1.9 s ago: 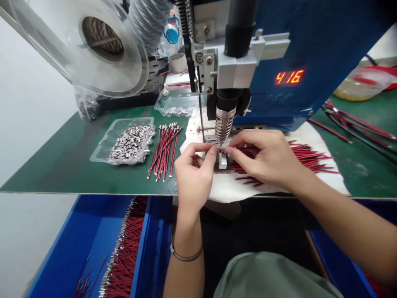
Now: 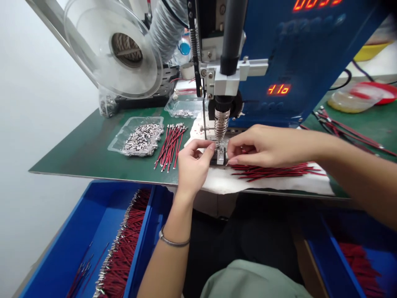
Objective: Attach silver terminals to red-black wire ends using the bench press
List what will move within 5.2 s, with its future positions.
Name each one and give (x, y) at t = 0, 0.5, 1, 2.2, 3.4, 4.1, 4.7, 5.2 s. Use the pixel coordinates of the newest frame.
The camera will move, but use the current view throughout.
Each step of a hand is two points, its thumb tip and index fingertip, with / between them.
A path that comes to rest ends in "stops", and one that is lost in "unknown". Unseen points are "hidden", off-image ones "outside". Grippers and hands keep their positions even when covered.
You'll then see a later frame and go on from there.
small silver terminal: (216, 146) (216, 146) (216, 146) (216, 146) (219, 150) (214, 176) (211, 156) (208, 138)
left hand: (216, 144)/(213, 146) (215, 144)/(214, 147) (215, 145)/(214, 147) (217, 146)/(214, 148) (220, 149)/(216, 147) (205, 158)/(203, 160) (211, 173)/(211, 175) (209, 133)/(208, 141)
right hand: (232, 163)/(237, 166) (225, 161)/(232, 165) (220, 157)/(225, 161) (220, 153)/(226, 156) (224, 153)/(224, 156) (227, 155)/(225, 158) (228, 154)/(226, 156) (226, 148)/(224, 150)

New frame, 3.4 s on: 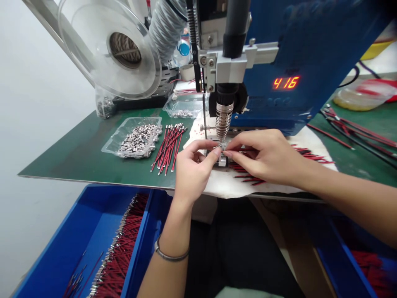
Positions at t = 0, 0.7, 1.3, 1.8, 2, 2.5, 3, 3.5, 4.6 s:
small silver terminal: (221, 150) (217, 179) (213, 156) (209, 137) (210, 137) (211, 134) (217, 142) stops
left hand: (223, 149)/(218, 147) (206, 158)/(204, 162) (212, 176)/(213, 178) (211, 131)/(209, 140) (213, 133)/(209, 139) (215, 133)/(211, 138) (218, 141)/(216, 143) stops

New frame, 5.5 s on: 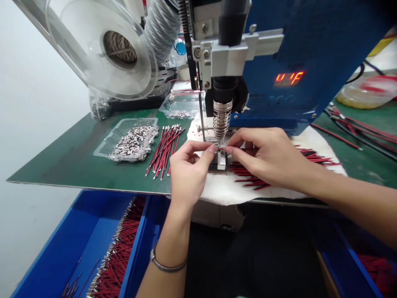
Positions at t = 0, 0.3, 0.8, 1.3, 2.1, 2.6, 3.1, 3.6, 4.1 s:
right hand: (227, 149)/(229, 153) (227, 149)/(228, 154) (228, 149)/(229, 154) (220, 158)/(232, 161) (219, 158)/(228, 163) (217, 160)/(229, 165) (220, 158)/(230, 166) (220, 158)/(229, 165) (220, 158)/(227, 165)

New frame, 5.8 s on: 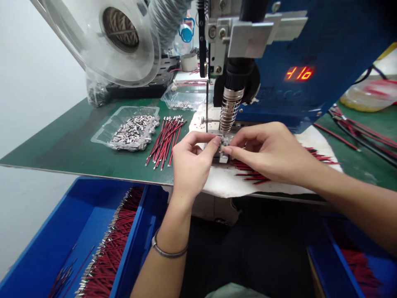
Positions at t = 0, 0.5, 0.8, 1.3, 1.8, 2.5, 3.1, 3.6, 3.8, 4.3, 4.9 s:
right hand: (225, 151)/(231, 159) (221, 152)/(230, 159) (221, 152)/(229, 158) (223, 150)/(229, 156) (225, 149)/(232, 157) (238, 142)/(231, 145) (240, 143)/(227, 147) stops

